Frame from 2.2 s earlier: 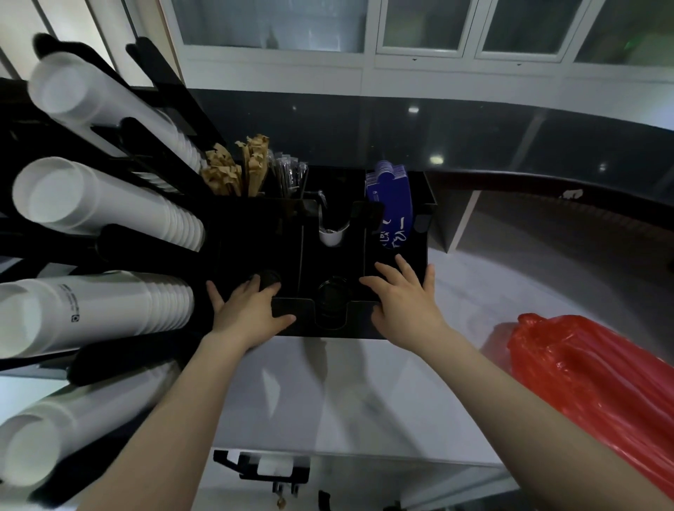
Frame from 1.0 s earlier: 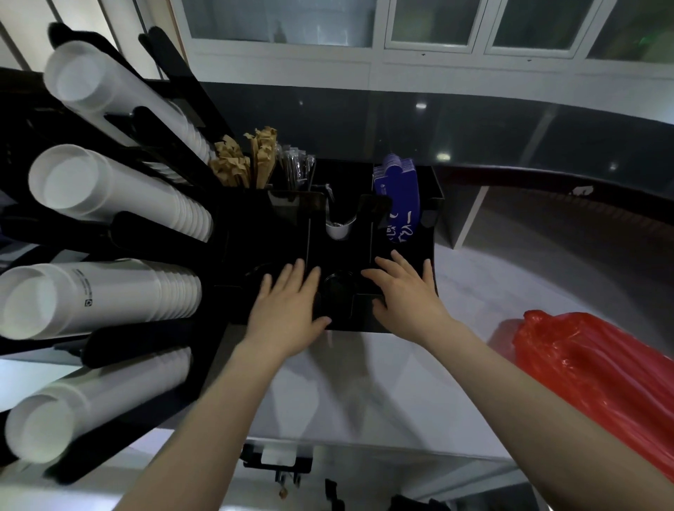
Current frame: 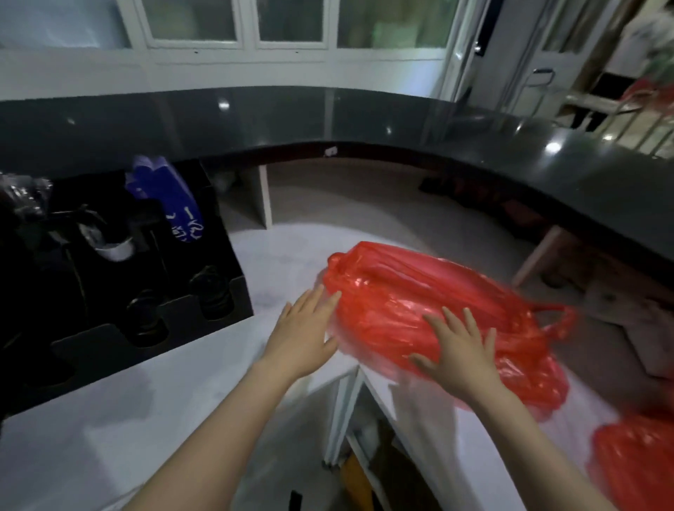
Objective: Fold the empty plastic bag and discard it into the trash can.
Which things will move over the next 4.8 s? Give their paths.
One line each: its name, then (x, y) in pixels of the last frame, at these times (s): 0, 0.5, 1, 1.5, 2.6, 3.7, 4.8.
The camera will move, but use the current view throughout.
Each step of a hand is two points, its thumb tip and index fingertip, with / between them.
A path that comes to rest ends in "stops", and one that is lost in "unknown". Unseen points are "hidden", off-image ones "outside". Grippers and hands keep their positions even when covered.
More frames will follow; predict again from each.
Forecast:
red plastic bag: (437, 314) (447, 299) (403, 264) (389, 284) (433, 279) (465, 254) (491, 255)
left hand: (338, 333)/(338, 284) (395, 317)/(363, 266) (384, 313)/(369, 291) (346, 275)/(333, 258) (328, 282)/(336, 275) (350, 232)/(353, 233) (338, 229)/(350, 218)
right hand: (408, 350)/(423, 306) (502, 309)/(505, 327) (432, 317)/(436, 278) (442, 314)/(437, 313) (522, 342)/(522, 334) (619, 320)/(620, 331) outside

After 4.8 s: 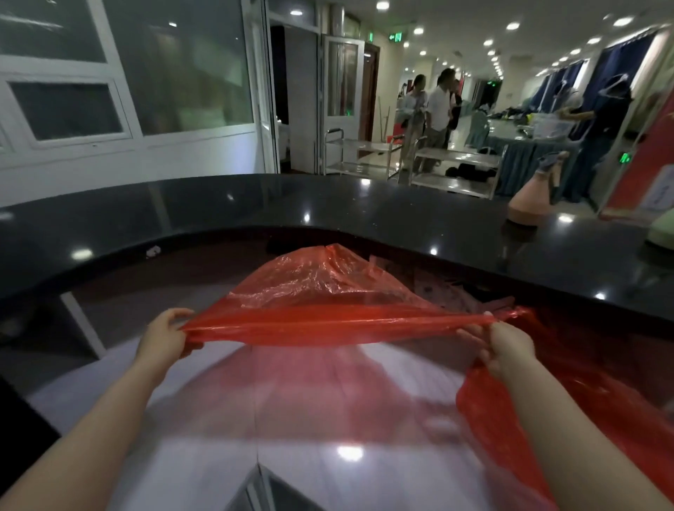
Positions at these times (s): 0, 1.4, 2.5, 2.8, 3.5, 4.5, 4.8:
red plastic bag: (329, 300) (316, 348) (326, 356) (321, 357) (299, 366) (293, 368) (289, 382)
left hand: (183, 331)/(193, 315) (199, 415)/(224, 366) (232, 460)/(249, 436) (239, 447)/(250, 426) (179, 427)/(197, 397) (253, 398)/(240, 352) (266, 445)/(246, 386)
right hand: (488, 331)/(483, 312) (336, 419)/(335, 383) (403, 396)/(387, 370) (393, 383)/(389, 385) (419, 417)/(414, 399) (360, 365)/(356, 341) (328, 353)/(328, 328)

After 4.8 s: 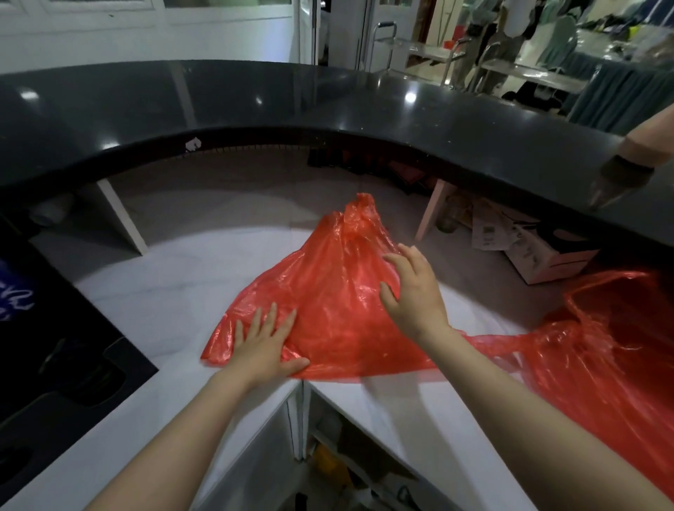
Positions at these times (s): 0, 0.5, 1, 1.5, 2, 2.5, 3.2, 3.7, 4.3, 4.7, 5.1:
red plastic bag: (335, 306) (310, 326) (315, 324) (312, 314) (310, 313) (310, 312) (335, 328) (331, 345) (319, 330) (311, 334) (319, 334)
left hand: (309, 361)/(290, 303) (249, 323)/(238, 308) (259, 244)/(258, 233) (285, 245)/(294, 237) (256, 242)/(266, 238) (230, 234)/(242, 232) (214, 229)/(234, 230) (241, 232)/(255, 232) (248, 209)/(263, 211) (246, 212)/(237, 205) (246, 235)/(248, 245)
right hand: (383, 284)/(386, 257) (383, 276)/(388, 291) (371, 253)/(371, 257) (346, 234)/(337, 205) (359, 233)/(353, 224) (431, 237)/(427, 232) (497, 261)/(497, 251) (390, 234)/(383, 230) (302, 238)/(305, 249) (364, 289)/(367, 291) (418, 297)/(425, 289)

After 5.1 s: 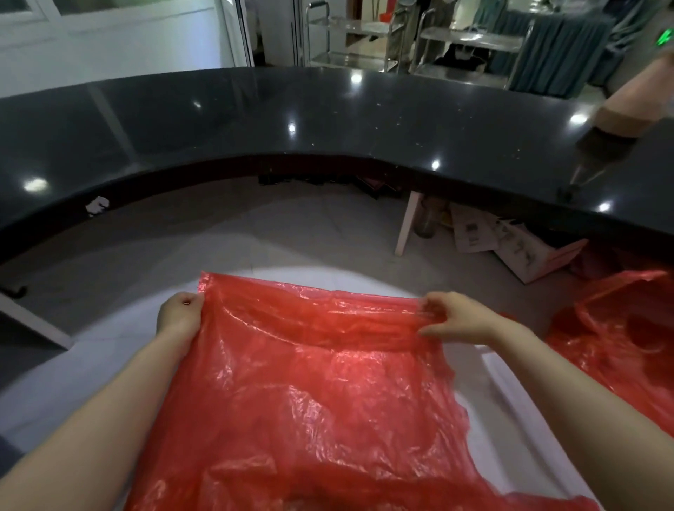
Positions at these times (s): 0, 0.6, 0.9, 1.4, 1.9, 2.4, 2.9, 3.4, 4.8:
red plastic bag: (311, 400) (314, 389) (316, 388) (320, 387) (312, 393) (335, 383) (339, 398) (335, 395) outside
left hand: (201, 293)/(205, 303) (219, 283)/(201, 268) (264, 301)/(258, 275) (258, 296)/(251, 269) (246, 379)/(226, 330) (247, 411)/(218, 364) (264, 462)/(239, 404) (263, 456)/(235, 396) outside
right hand: (416, 332)/(422, 320) (421, 296)/(421, 275) (352, 318)/(354, 287) (410, 300)/(424, 273) (327, 402)/(343, 342) (372, 385)/(381, 333) outside/(405, 427) outside/(417, 421) outside

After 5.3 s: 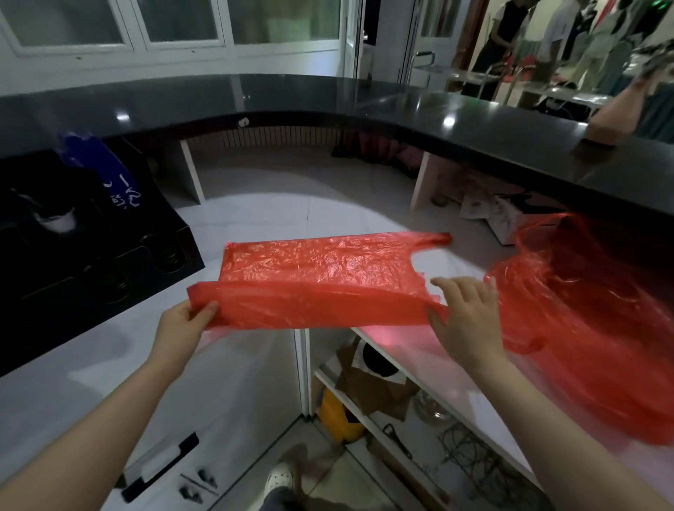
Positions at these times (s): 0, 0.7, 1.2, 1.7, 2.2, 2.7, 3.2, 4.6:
red plastic bag: (324, 287) (323, 273) (334, 280) (337, 276) (341, 273) (345, 275) (345, 276) (337, 259)
left hand: (216, 302)/(220, 302) (198, 273)/(207, 276) (233, 262)/(244, 278) (241, 271)/(239, 276) (248, 263)/(239, 257) (301, 270)/(291, 244) (303, 269)/(296, 242) (294, 272)/(276, 250)
right hand: (432, 306)/(438, 288) (405, 277)/(407, 270) (420, 284)/(429, 293) (426, 277)/(426, 280) (430, 277)/(442, 265) (368, 262)/(378, 234) (378, 259)/(397, 248) (316, 309)/(326, 273)

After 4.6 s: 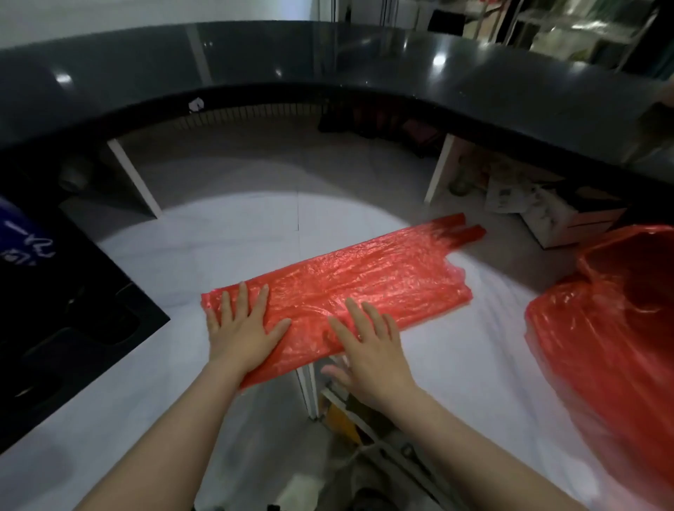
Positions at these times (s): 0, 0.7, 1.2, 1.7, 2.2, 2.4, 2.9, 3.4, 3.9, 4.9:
red plastic bag: (342, 295) (391, 319) (416, 318) (459, 323) (466, 317) (465, 313) (458, 315) (459, 321) (465, 325) (452, 336)
left hand: (288, 317)/(261, 283) (265, 360)/(278, 333) (294, 388)/(325, 353) (353, 381)/(379, 365) (381, 369)/(383, 358) (385, 356)/(385, 356) (393, 343)/(383, 354) (392, 355)/(388, 359) (421, 416)/(446, 376) (370, 391)/(389, 377)
right hand: (322, 373)/(330, 317) (349, 413)/(364, 353) (416, 406)/(424, 362) (470, 446)/(466, 432) (490, 435)/(486, 423) (494, 420)/(489, 415) (499, 404)/(499, 404) (501, 410)/(501, 410) (493, 404)/(505, 394) (468, 486)/(483, 446)

